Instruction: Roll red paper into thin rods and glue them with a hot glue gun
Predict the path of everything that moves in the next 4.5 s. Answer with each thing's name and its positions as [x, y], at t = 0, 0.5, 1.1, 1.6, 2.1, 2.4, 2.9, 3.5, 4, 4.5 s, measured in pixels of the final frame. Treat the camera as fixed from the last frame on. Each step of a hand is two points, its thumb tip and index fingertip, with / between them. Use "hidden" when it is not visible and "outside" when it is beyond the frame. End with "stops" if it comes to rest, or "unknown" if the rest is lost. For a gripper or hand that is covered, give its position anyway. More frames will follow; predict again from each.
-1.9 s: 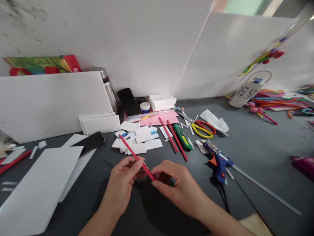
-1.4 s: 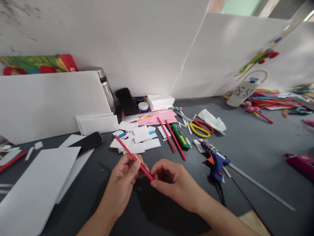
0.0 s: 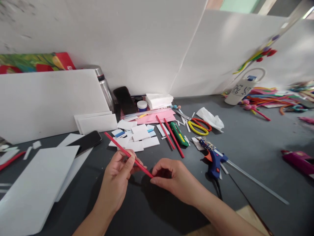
left hand: [134, 155]/[135, 155] [134, 156]/[134, 158] [135, 156]/[136, 158] [136, 156]/[140, 159] [136, 156]/[143, 162] [136, 156]/[143, 161] [136, 156]/[144, 160] [135, 156]/[145, 163] stops
right hand: [153, 180]/[154, 179] [153, 182]/[149, 178] [152, 184]/[150, 179] [151, 185]/[151, 179] [152, 185]/[151, 179] [151, 187]/[147, 176] [154, 184]/[145, 172] [153, 185]/[144, 173] [151, 186]/[143, 172] [151, 185]/[142, 171]

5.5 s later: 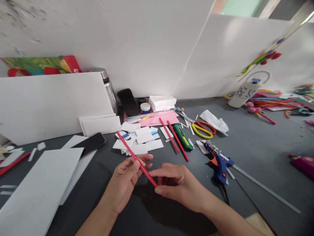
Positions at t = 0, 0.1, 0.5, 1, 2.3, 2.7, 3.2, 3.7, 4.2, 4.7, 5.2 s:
thin red paper rod: [137, 161] [138, 161] [141, 166] [142, 163] [140, 159] [140, 161] [139, 160] [142, 156] [155, 144] [158, 130] [152, 142]
left hand: [139, 160]/[145, 162] [139, 159]/[145, 163] [140, 160]/[144, 165] [141, 159]/[149, 158] [141, 160]/[148, 160] [143, 161]/[149, 163] [142, 162]/[149, 163] [139, 158]/[151, 155] [147, 163]/[145, 170] [153, 150]/[155, 145] [160, 160]/[158, 151]
right hand: [156, 192]/[148, 177] [156, 194]/[148, 178] [155, 197]/[146, 177] [156, 191]/[147, 173] [158, 187]/[148, 172] [157, 189]/[147, 172] [158, 189]/[145, 171] [159, 184]/[150, 168] [164, 172]/[159, 154] [165, 160]/[160, 143] [162, 168]/[156, 155]

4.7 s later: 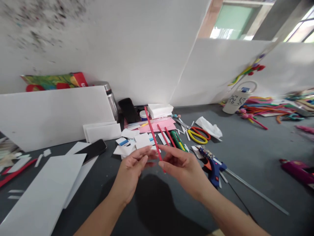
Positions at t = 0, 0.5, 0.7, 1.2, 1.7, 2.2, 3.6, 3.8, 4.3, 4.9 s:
thin red paper rod: [154, 137] [149, 148] [150, 148] [146, 152] [151, 151] [164, 161] [171, 156] [168, 160] [165, 164] [164, 172]
left hand: [150, 155]/[151, 150] [156, 165]/[155, 156] [156, 164]/[157, 157] [151, 160]/[151, 153] [157, 166]/[158, 159] [164, 179]/[169, 169] [168, 174]/[166, 171] [165, 172]/[164, 175] [161, 168]/[161, 176] [152, 160]/[153, 177]
right hand: [160, 164]/[156, 148] [158, 172]/[153, 160] [157, 174]/[154, 160] [152, 177]/[157, 188] [155, 172]/[155, 188] [172, 147]/[167, 150] [169, 151]/[169, 157] [166, 154]/[167, 160] [168, 154]/[165, 155] [166, 156]/[163, 158]

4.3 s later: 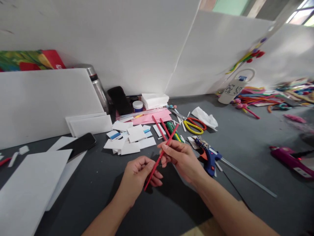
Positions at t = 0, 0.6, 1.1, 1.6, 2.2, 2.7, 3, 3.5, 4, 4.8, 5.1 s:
thin red paper rod: [161, 157] [159, 166] [158, 162] [157, 163] [156, 165] [159, 162] [157, 160] [126, 141] [136, 148] [155, 166] [153, 166]
left hand: [157, 161]/[157, 169] [146, 153]/[148, 171] [158, 163]/[159, 171] [152, 158]/[154, 166] [157, 161]/[158, 171] [153, 158]/[156, 160] [158, 161]/[159, 169] [127, 142]/[130, 143] [137, 146]/[140, 150] [153, 162]/[157, 171] [151, 158]/[154, 169]
right hand: [164, 146]/[160, 148] [161, 149]/[158, 150] [157, 153]/[155, 152] [159, 151]/[156, 152] [159, 152]/[155, 152] [161, 150]/[157, 150] [159, 150]/[154, 149] [131, 219]/[130, 175] [150, 180]/[148, 160] [157, 149]/[154, 153] [155, 150]/[154, 155]

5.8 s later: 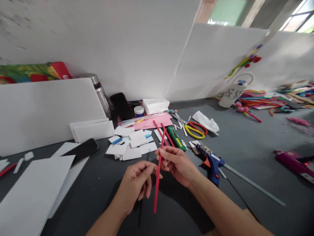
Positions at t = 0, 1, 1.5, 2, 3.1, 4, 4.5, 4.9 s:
thin red paper rod: [159, 169] [154, 181] [150, 186] [151, 185] [161, 169] [156, 167] stops
left hand: [156, 166]/[158, 174] [160, 169]/[160, 172] [156, 167]/[156, 172] [157, 166]/[156, 171] [164, 180]/[163, 178] [158, 168]/[159, 178] [152, 166]/[150, 178] [157, 170]/[152, 180]
right hand: [161, 150]/[158, 155] [161, 150]/[157, 154] [159, 153]/[156, 157] [159, 150]/[155, 156] [165, 145]/[167, 150] [156, 158]/[159, 162] [159, 155]/[159, 161] [156, 157]/[159, 160]

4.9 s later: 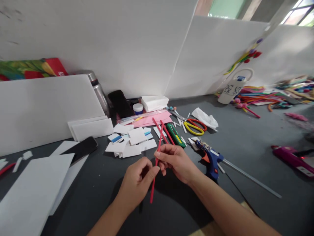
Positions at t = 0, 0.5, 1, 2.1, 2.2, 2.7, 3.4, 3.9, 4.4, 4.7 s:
thin red paper rod: [156, 162] [156, 163] [156, 162] [152, 165] [152, 165] stops
left hand: [157, 166]/[152, 176] [154, 165]/[151, 176] [154, 163]/[153, 172] [154, 162]/[153, 169] [154, 161]/[152, 170] [154, 161]/[153, 172] [154, 165]/[151, 170] [154, 162]/[152, 170] [152, 159]/[150, 171] [152, 163]/[149, 171]
right hand: [156, 153]/[159, 157] [155, 152]/[157, 158] [157, 152]/[158, 157] [153, 157]/[152, 159] [153, 157]/[153, 161] [155, 154]/[153, 160] [154, 153]/[150, 159] stops

